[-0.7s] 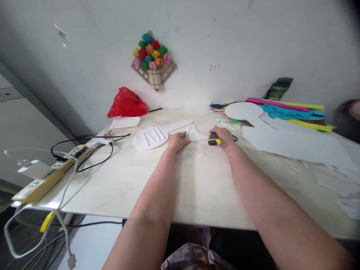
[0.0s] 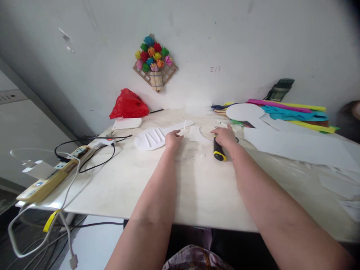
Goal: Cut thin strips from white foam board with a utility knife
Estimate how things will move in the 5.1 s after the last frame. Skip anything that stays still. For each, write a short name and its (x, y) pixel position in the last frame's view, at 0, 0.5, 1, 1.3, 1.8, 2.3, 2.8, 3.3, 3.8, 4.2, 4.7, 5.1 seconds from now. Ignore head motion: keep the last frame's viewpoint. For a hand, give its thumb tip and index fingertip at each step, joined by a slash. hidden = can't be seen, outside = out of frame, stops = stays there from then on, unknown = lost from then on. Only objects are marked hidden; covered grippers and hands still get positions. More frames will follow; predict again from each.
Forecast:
black and yellow utility knife: (218, 149) (218, 146) (218, 146) (218, 146) (218, 146) (225, 146) (233, 151) stops
paddle-shaped white foam board with ribs: (155, 138) (155, 138) (155, 138) (155, 138) (160, 137) (168, 139) (173, 140) stops
thin white foam strip: (184, 127) (187, 134) (189, 125) (187, 129) (176, 135) (192, 123) (187, 126) (182, 133) (179, 135) (178, 137) stops
small white foam board offcut: (197, 135) (197, 135) (197, 135) (197, 135) (197, 135) (216, 136) (223, 142) stops
left hand: (182, 137)/(180, 131) (189, 133)/(184, 128) (185, 129)/(184, 128) (168, 128)/(167, 127) (155, 135)/(146, 134) (163, 136)/(153, 135) (165, 138)/(163, 136) (164, 139)/(164, 137) (165, 138)/(164, 137) (168, 138)/(164, 136) (168, 140)/(164, 136) (161, 138)/(160, 133)
right hand: (219, 136)/(211, 133) (189, 133)/(186, 134) (190, 132)/(190, 132) (188, 137)/(188, 135) (175, 138)/(175, 139) (197, 133)/(197, 133) (189, 136)/(189, 132) (185, 141)/(183, 136) (183, 141)/(182, 137) (181, 140)/(182, 139) (183, 140)/(182, 139) (184, 139)/(181, 135)

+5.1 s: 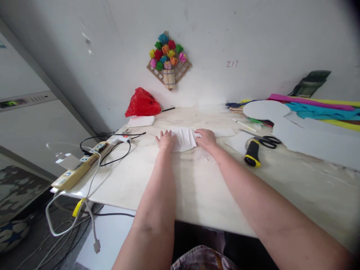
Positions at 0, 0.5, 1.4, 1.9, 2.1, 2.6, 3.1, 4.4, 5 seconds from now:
left hand: (174, 136)/(172, 131) (176, 139)/(179, 134) (183, 139)/(181, 134) (182, 137)/(181, 132) (173, 135)/(173, 129) (173, 137)/(175, 135) (175, 138)/(176, 135) (190, 139)/(191, 136) (190, 139)/(194, 134)

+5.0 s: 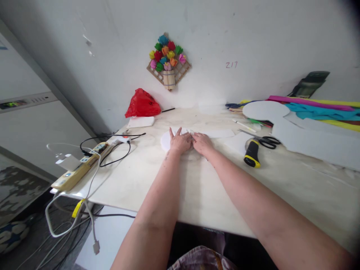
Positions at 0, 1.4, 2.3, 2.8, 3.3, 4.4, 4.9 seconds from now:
paddle-shaped white foam board with ribs: (186, 136) (185, 140) (178, 141) stops
left hand: (190, 139)/(194, 135) (165, 134)/(163, 132) unknown
right hand: (194, 140)/(191, 137) (200, 137)/(195, 133) (184, 147)/(179, 144) (181, 148)/(177, 144) (184, 141)/(180, 138) (184, 145)/(181, 141) (184, 145)/(182, 142)

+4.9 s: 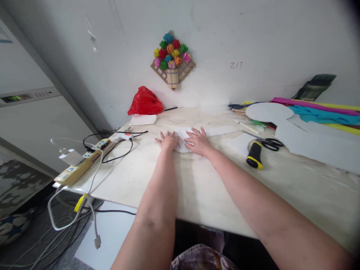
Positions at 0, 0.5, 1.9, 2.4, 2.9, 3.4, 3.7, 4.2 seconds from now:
paddle-shaped white foam board with ribs: (183, 140) (183, 140) (183, 140) (183, 140) (183, 140) (190, 139) stops
thin white foam strip: hidden hidden (190, 125) (186, 132) (187, 135) (196, 134) stops
right hand: (186, 144)/(184, 141) (189, 140)/(186, 137) (190, 137)/(188, 131) (189, 139)/(187, 135) (187, 139)/(186, 136) (200, 133)/(197, 130) (196, 141)/(193, 134) (202, 142)/(194, 134)

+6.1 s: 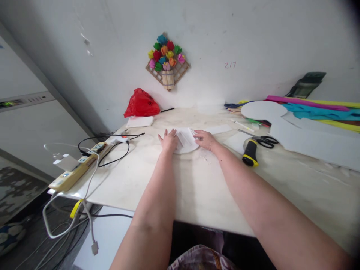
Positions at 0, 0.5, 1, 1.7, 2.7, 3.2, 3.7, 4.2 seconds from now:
left hand: (175, 137)/(178, 130) (172, 137)/(171, 129) unknown
right hand: (196, 141)/(191, 137) (191, 141)/(192, 139) (192, 140)/(192, 141) (194, 137)/(193, 137) (198, 136)/(198, 136) (199, 138)/(198, 138) (200, 136)/(199, 136) (198, 136)/(194, 136)

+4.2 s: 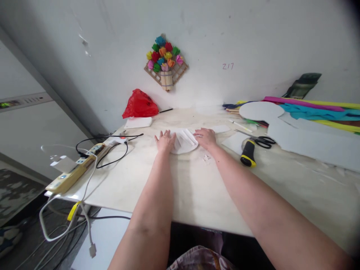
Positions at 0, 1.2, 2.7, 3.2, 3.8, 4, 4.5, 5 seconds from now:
left hand: (175, 134)/(173, 131) (171, 140)/(172, 134) (176, 139)/(173, 135) (185, 140)/(180, 135) (185, 142)/(181, 136) (186, 142)/(182, 135) (193, 143)/(190, 137) (192, 143)/(190, 137)
right hand: (196, 137)/(192, 136) (181, 141)/(178, 140) (192, 137)/(189, 137) (191, 141)/(188, 140) (191, 138)/(187, 136) (200, 136)/(194, 132) (196, 136)/(191, 136) (195, 137)/(190, 136)

